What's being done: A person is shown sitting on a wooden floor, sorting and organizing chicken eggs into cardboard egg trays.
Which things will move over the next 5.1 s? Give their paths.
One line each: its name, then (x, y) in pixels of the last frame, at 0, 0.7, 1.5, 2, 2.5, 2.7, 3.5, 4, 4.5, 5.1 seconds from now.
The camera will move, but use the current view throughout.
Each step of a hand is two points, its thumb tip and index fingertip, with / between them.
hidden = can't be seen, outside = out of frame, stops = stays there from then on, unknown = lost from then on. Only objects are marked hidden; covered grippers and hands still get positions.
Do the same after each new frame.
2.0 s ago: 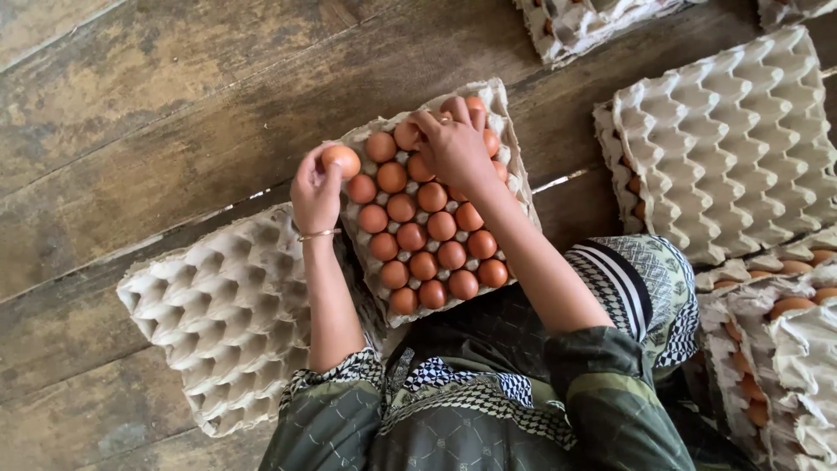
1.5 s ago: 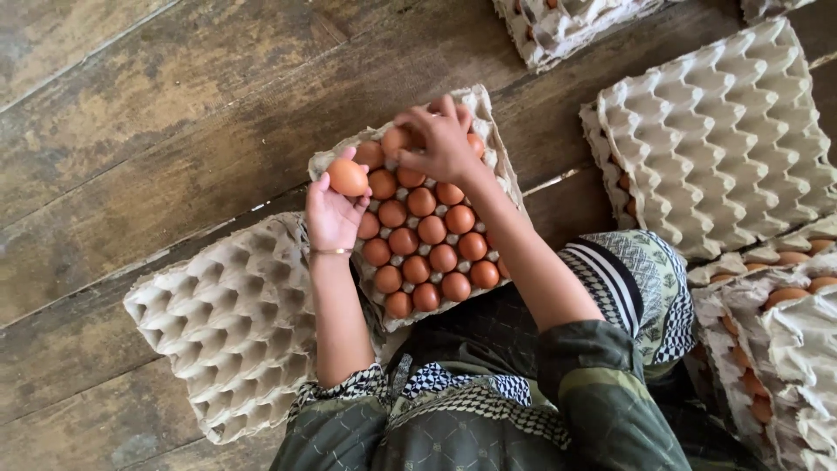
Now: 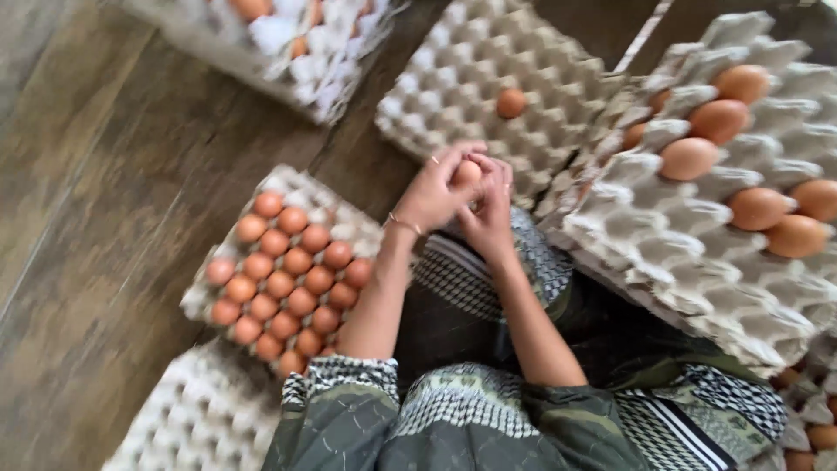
pinkish brown egg: (467, 173) (258, 291) (189, 302) (188, 296) (187, 290) (187, 290) (187, 290) (187, 290) hidden hidden
brown egg: (758, 208) (745, 197) (269, 246) (229, 254) (221, 235) stops
large brown egg: (796, 235) hidden hidden hidden hidden hidden (827, 233) (823, 316) (789, 443) outside
left hand: (480, 185)/(482, 149) (261, 297)/(253, 262) (229, 288)/(189, 279) (211, 304)/(184, 294) (215, 366)/(163, 363) (215, 359)/(156, 359) (788, 240)/(791, 187) (792, 318)/(820, 247) (770, 380)/(781, 385) (701, 328)/(717, 303)
right hand: (454, 198)/(466, 159) (747, 232)/(756, 180) (276, 260)/(260, 226) (241, 261)/(223, 253) (323, 286)/(311, 274) (498, 300)/(484, 296) (697, 351)/(709, 340) (707, 360)/(701, 348) (751, 433)/(750, 401) outside

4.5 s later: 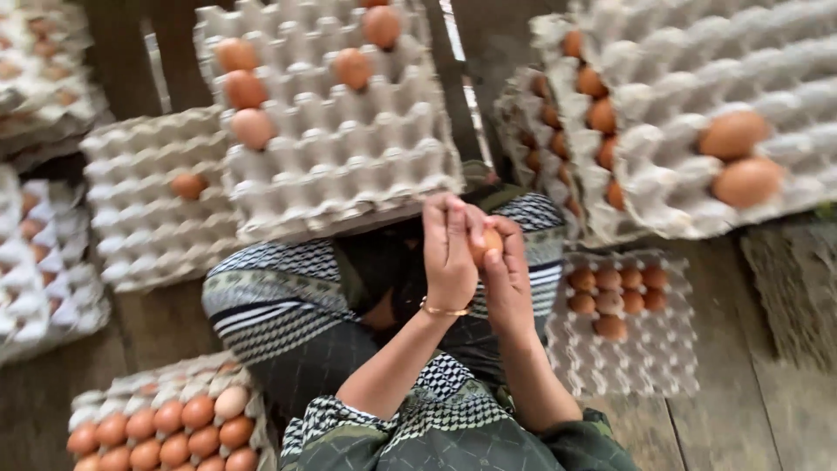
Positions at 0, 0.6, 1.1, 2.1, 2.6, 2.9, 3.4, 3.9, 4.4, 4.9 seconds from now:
brown egg: (235, 55) (235, 55) (235, 55) (235, 55) (235, 55) (235, 55) (235, 55) (235, 55) (235, 55) (247, 41)
reddish brown egg: (243, 89) (243, 89) (243, 89) (318, 81) (632, 105) (686, 89) (675, 92) (663, 108) stops
pale pinkish egg: (251, 128) (251, 128) (251, 128) (261, 112) (252, 118) (254, 118) (255, 122) (239, 124) (224, 135) (242, 144)
large brown egg: (487, 243) (728, 81) (707, 76) (707, 76) (707, 76) hidden hidden hidden hidden hidden
dark brown egg: outside outside outside outside outside outside outside outside outside (421, 31)
left hand: (453, 210)/(465, 205) (375, 227)/(343, 209) (258, 146)/(218, 124) (284, 119)/(245, 99) (275, 126)/(236, 108) (276, 126)/(239, 110) (276, 130)/(240, 111) (271, 139)/(220, 121) (210, 123)/(214, 112) (260, 53)/(240, 31)
right hand: (495, 251)/(489, 226) (719, 98)/(758, 63) (444, 77)/(452, 35) (330, 112)/(298, 60) (618, 126)/(645, 63) (658, 115)/(698, 64) (685, 106)/(696, 63) (464, 49)/(471, 6) outside (399, 8)/outside

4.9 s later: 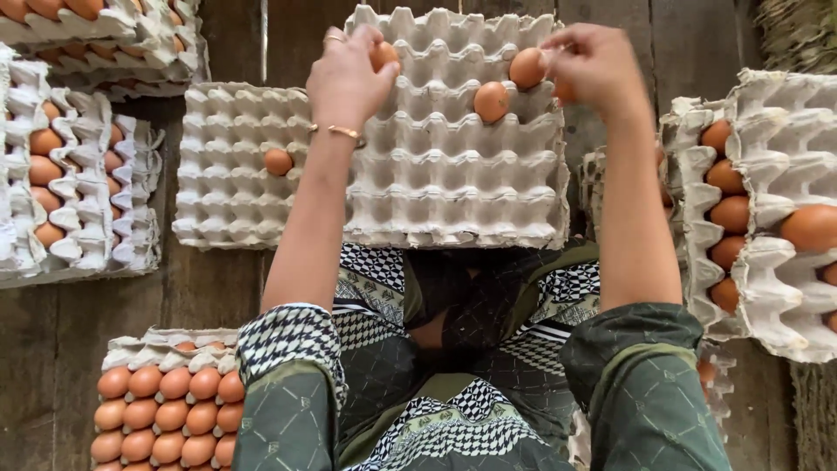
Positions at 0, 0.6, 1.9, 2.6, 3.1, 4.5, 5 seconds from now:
brown egg: (382, 56) (388, 129) (282, 192) (293, 200) stops
pale pinkish egg: (368, 166) (387, 181) hidden (269, 238) (275, 206) hidden (267, 200)
speckled brown egg: (492, 101) (492, 101) (492, 101) (492, 101) (492, 101) (492, 101) (515, 111)
brown egg: (528, 67) (558, 108) (375, 331) (390, 331) (407, 328) (429, 325) (490, 307)
dark brown egg: (565, 89) (575, 155) (403, 357) (418, 357) (435, 354) (452, 353) (506, 344)
left hand: (389, 70)/(376, 44) (361, 132)/(391, 118) (296, 193)/(279, 184) (227, 215)/(257, 201) (263, 193)/(263, 195) (271, 167)/(266, 135) (505, 124)/(516, 94)
right hand: (548, 59)/(544, 47) (561, 126)/(561, 80) (399, 332)/(381, 308) (415, 331)/(391, 306) (431, 330)/(406, 301) (446, 330)/(426, 303) (506, 322)/(490, 282)

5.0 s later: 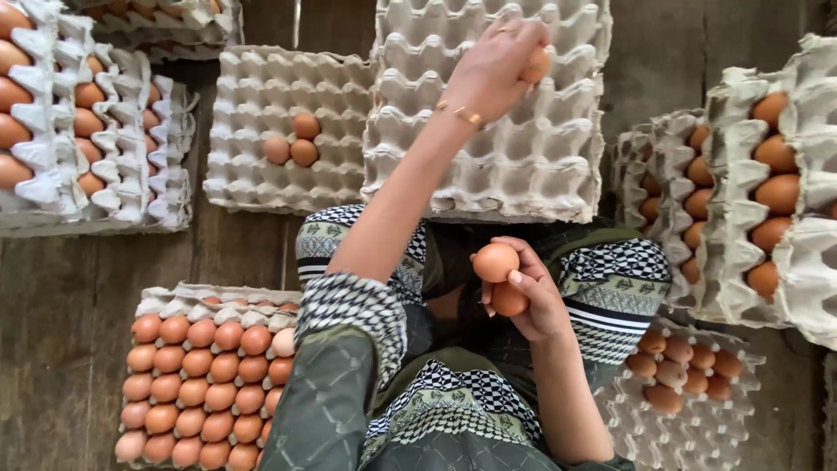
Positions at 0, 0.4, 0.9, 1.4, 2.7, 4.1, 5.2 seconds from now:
speckled brown egg: (535, 63) (428, 196) (397, 304) (380, 318) (270, 338) (280, 310) (300, 298)
brown egg: (496, 262) (497, 264) (476, 280) (451, 292) (276, 123) (267, 130) (267, 130)
dark brown egg: (509, 298) (504, 302) (488, 322) (473, 329) hidden (341, 127) (321, 130)
left hand: (524, 79)/(538, 44) (404, 172)/(430, 161) (379, 273)/(405, 255) (364, 295)/(386, 261) (241, 334)/(242, 322) (246, 304)/(245, 296) (261, 293)/(265, 279)
right hand: (511, 278)/(497, 240) (515, 287)/(500, 243) (497, 283)/(465, 250) (476, 296)/(437, 257) (269, 140)/(264, 115) (333, 142)/(334, 113) (263, 167)/(252, 152)

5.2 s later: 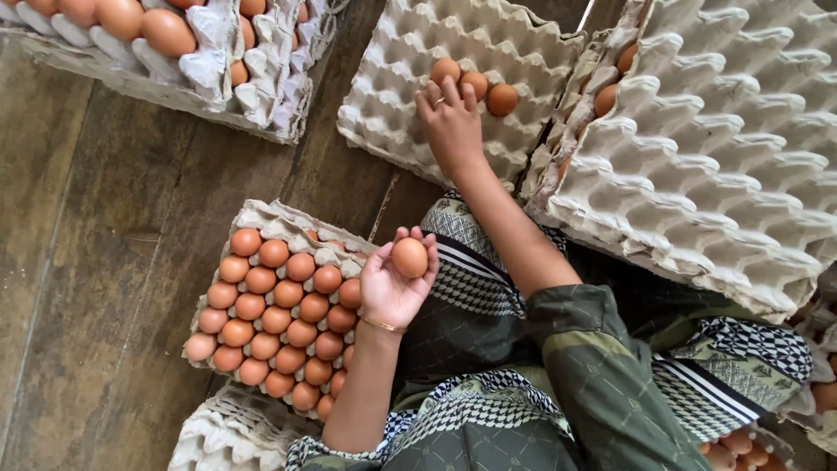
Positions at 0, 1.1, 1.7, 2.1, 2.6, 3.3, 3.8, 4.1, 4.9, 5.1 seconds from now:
speckled brown egg: (409, 258) (475, 117) (477, 120) (471, 112) stops
grey cardboard egg tray: (713, 144) (713, 144) (713, 144) (723, 123) outside (502, 203) (251, 311) (262, 326) (326, 330) (326, 330)
left hand: (392, 244)/(400, 232) (484, 133)/(485, 97) (483, 117)/(487, 91) (568, 146)/(557, 118) (578, 173)/(592, 122) (382, 294)/(360, 256) (160, 366)/(115, 344) (252, 351)/(194, 344) (534, 223)/(528, 176) (529, 215)/(533, 165)
right hand: (428, 111)/(425, 91) (635, 279)/(617, 272) (760, 294)/(791, 286) (775, 265)/(796, 248) (829, 301)/outside (588, 305)/(598, 281) (355, 424)/(346, 381) (392, 382)/(382, 367) (695, 281)/(739, 260) (666, 242)/(719, 206)

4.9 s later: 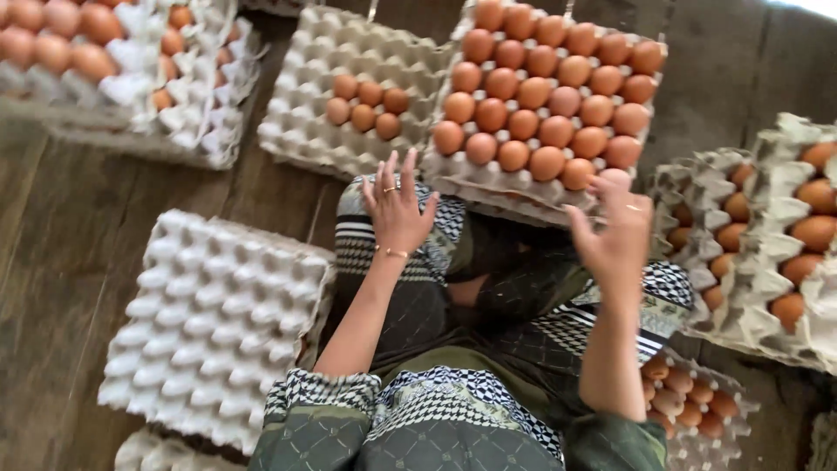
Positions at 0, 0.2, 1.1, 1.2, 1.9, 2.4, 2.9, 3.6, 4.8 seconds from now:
large brown egg: (556, 132) (556, 132) (688, 196) (778, 215) outside hidden hidden outside hidden
large brown egg: (596, 110) (596, 110) (596, 110) (596, 110) (596, 110) (596, 110) (590, 91) outside hidden
left hand: (435, 198)/(412, 152) (436, 197)/(420, 147) (424, 200)/(414, 155) (421, 201)/(412, 155) (425, 190)/(419, 153) (426, 183)/(421, 147) (422, 177)/(419, 144) (420, 182)/(416, 147) (450, 154)/(432, 124)
right hand: (564, 209)/(586, 181) (539, 187)/(560, 142) (702, 217)/(694, 168) (769, 240)/(805, 192) outside (661, 132)/(678, 105) (582, 96)/(605, 74) (836, 235)/outside (547, 183)/(551, 135)

